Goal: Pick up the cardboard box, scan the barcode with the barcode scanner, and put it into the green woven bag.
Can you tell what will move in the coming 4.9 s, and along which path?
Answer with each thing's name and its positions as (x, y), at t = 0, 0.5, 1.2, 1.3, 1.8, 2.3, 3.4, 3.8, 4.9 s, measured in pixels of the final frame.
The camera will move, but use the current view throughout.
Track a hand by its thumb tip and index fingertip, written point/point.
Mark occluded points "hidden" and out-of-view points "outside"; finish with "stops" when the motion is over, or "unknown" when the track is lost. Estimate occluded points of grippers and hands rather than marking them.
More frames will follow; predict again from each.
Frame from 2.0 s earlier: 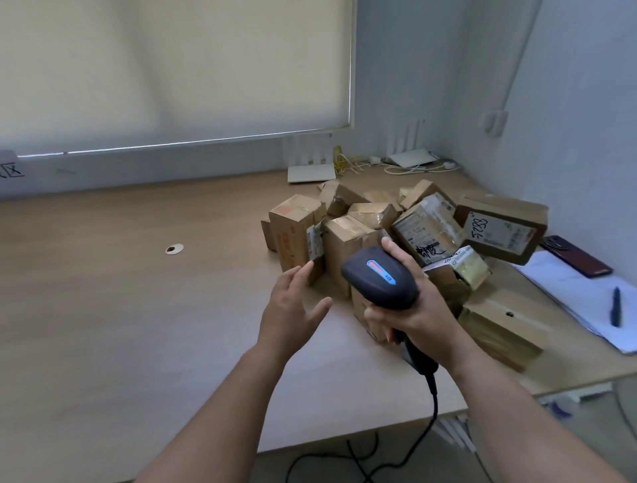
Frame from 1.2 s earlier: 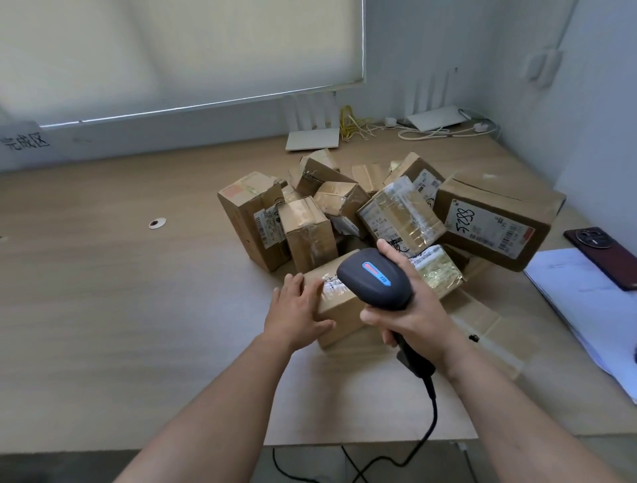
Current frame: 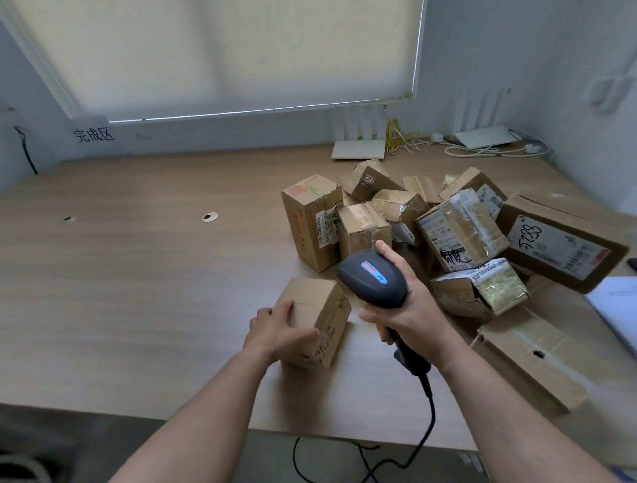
black barcode scanner: (376, 282) (360, 285) (332, 292) (328, 291) (327, 313) (325, 317) (146, 341) outside outside
small cardboard box with white label: (314, 321) (275, 312) (259, 279) (259, 279) (257, 276) (260, 289) (89, 337) outside outside
left hand: (318, 330)/(290, 298) (288, 311)/(263, 289) (251, 314)/(220, 271) (247, 315)/(219, 271) (227, 293)/(221, 262) (228, 294)/(234, 263) (65, 397)/outside outside outside
right hand: (358, 316)/(370, 244) (343, 318)/(354, 245) (314, 331)/(323, 254) (308, 332)/(318, 254) (320, 360)/(308, 271) (322, 364)/(305, 275) (140, 392)/(125, 298) outside outside

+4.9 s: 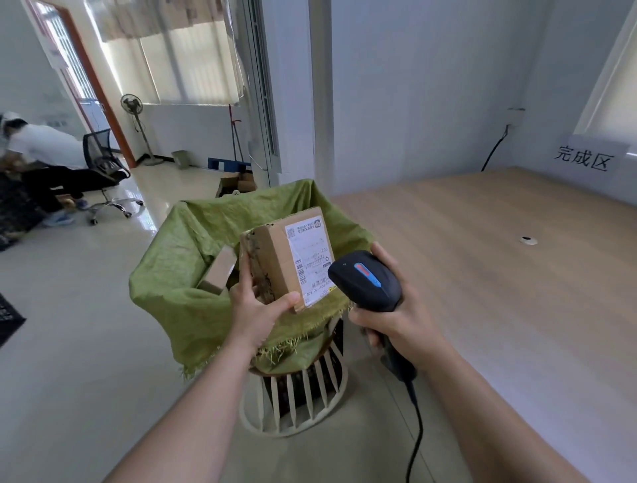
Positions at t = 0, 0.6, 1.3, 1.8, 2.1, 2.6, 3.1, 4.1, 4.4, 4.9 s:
black barcode scanner: (368, 285) (340, 220) (370, 232) (499, 330) outside hidden hidden hidden hidden hidden
small cardboard box with white label: (290, 259) (281, 219) (264, 255) (264, 255) hidden hidden hidden hidden hidden hidden
left hand: (302, 297)/(251, 246) (282, 218)/(245, 208) (328, 228)/(320, 206) (421, 297)/(416, 266) (539, 397)/(531, 339) outside unknown
right hand: (350, 318)/(365, 245) (324, 243)/(342, 196) (352, 251)/(378, 208) (460, 357)/(518, 287) outside unknown

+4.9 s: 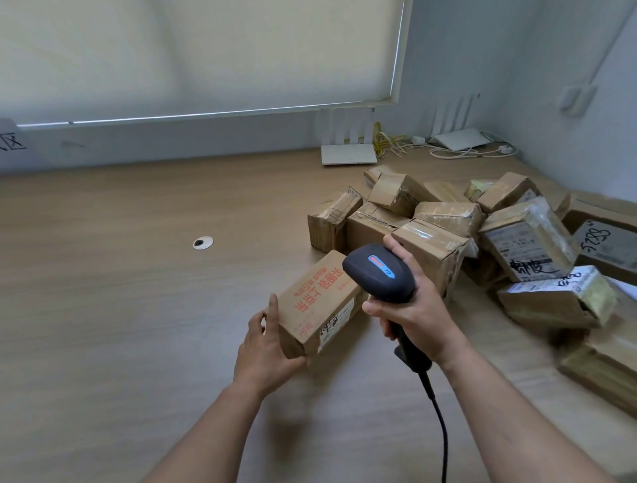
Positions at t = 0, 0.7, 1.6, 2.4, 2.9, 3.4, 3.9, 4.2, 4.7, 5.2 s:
black barcode scanner: (382, 277) (384, 286) (299, 353) (315, 396) (338, 383) (342, 380) (346, 374) (330, 383) (311, 393) (319, 383)
long cardboard box with red print: (317, 303) (306, 312) (231, 317) (224, 320) (233, 325) (234, 330) (235, 328) (199, 290) (163, 289) (170, 297)
left hand: (314, 355)/(270, 289) (301, 327)/(290, 282) (186, 345)/(196, 309) (173, 358)/(181, 316) (191, 364)/(194, 320) (194, 369)/(196, 323) (196, 363)/(198, 321) (147, 325)/(151, 278) (99, 328)/(105, 281) (111, 336)/(114, 290)
right hand: (362, 311)/(379, 238) (364, 321)/(378, 245) (289, 403)/(288, 307) (314, 459)/(290, 350) (333, 448)/(312, 335) (339, 444)/(314, 333) (341, 439)/(319, 327) (324, 453)/(307, 328) (307, 461)/(283, 349) (311, 452)/(289, 335)

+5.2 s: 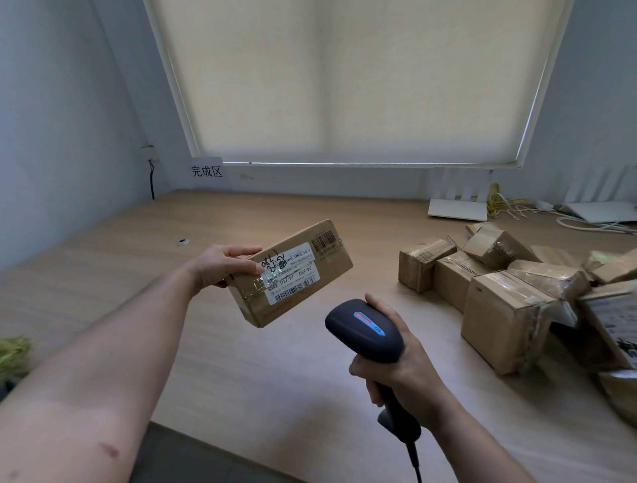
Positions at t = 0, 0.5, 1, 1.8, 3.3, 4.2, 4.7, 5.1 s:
black barcode scanner: (368, 334) (351, 329) (202, 346) outside (311, 359) (558, 326) (635, 311) outside
long cardboard box with red print: (290, 272) (237, 302) (89, 362) outside hidden hidden hidden hidden
left hand: (264, 270)/(266, 253) (240, 341)/(205, 307) (90, 419)/(31, 388) outside (236, 371)/(232, 339) (452, 322)/(440, 282) (534, 315)/(501, 265) (561, 310)/(507, 271)
right hand: (353, 375)/(357, 297) (333, 366)/(346, 289) (193, 389)/(190, 307) outside (289, 402)/(311, 313) (517, 352)/(562, 283) (596, 335)/(634, 273) (614, 338)/(636, 278)

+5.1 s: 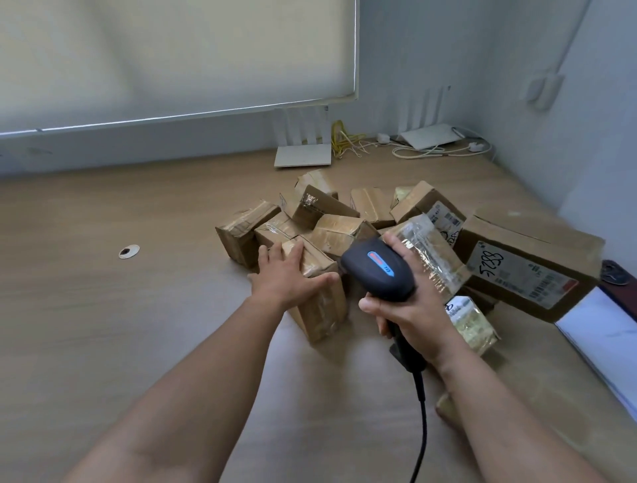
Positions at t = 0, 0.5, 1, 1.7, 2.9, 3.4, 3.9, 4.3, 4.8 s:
black barcode scanner: (381, 273) (370, 280) (312, 306) (266, 333) (219, 350) (163, 361) (15, 433) outside outside
taped cardboard box with handwritten label: (314, 291) (300, 321) (234, 328) (221, 342) (178, 302) (137, 308) (30, 364) outside outside
left hand: (338, 275)/(299, 237) (314, 296)/(285, 265) (235, 368)/(199, 287) (194, 384)/(178, 335) (120, 324)/(123, 285) (82, 343)/(84, 298) outside outside outside
right hand: (362, 306)/(378, 235) (346, 314)/(368, 239) (288, 349)/(306, 261) (240, 381)/(257, 285) (197, 406)/(204, 303) (139, 416)/(156, 306) outside/(9, 369) outside unknown

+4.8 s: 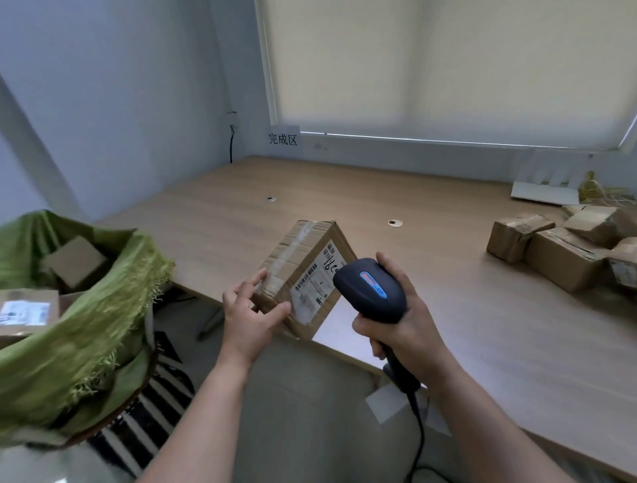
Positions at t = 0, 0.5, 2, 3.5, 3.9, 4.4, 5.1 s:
black barcode scanner: (373, 294) (166, 256) (297, 285) outside outside outside outside
taped cardboard box with handwritten label: (306, 277) (109, 255) (58, 269) hidden hidden hidden hidden
left hand: (287, 305)/(269, 268) (99, 286)/(64, 258) (243, 287)/(238, 262) outside outside outside outside
right hand: (354, 330)/(372, 254) (152, 291)/(159, 218) (275, 316)/(301, 246) outside outside outside outside

